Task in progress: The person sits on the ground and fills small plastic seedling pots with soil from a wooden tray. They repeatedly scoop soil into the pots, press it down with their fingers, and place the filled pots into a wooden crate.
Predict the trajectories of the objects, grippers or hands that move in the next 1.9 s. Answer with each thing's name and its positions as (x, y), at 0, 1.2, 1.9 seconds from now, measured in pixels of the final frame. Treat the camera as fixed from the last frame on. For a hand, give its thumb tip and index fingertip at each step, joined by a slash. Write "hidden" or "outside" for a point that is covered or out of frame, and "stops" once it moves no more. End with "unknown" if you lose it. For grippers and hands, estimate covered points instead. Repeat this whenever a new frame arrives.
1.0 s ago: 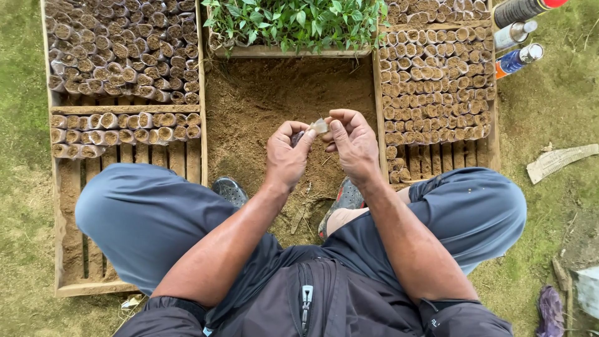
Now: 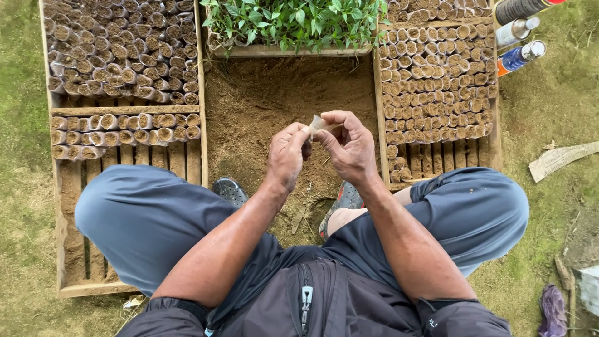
small translucent plastic seedling pot: (316, 125) (310, 127) (299, 137)
left hand: (305, 128)/(313, 140) (308, 124)/(312, 123) (287, 128)/(291, 133)
right hand: (318, 133)/(324, 118) (311, 135)/(309, 132) (297, 149)/(299, 134)

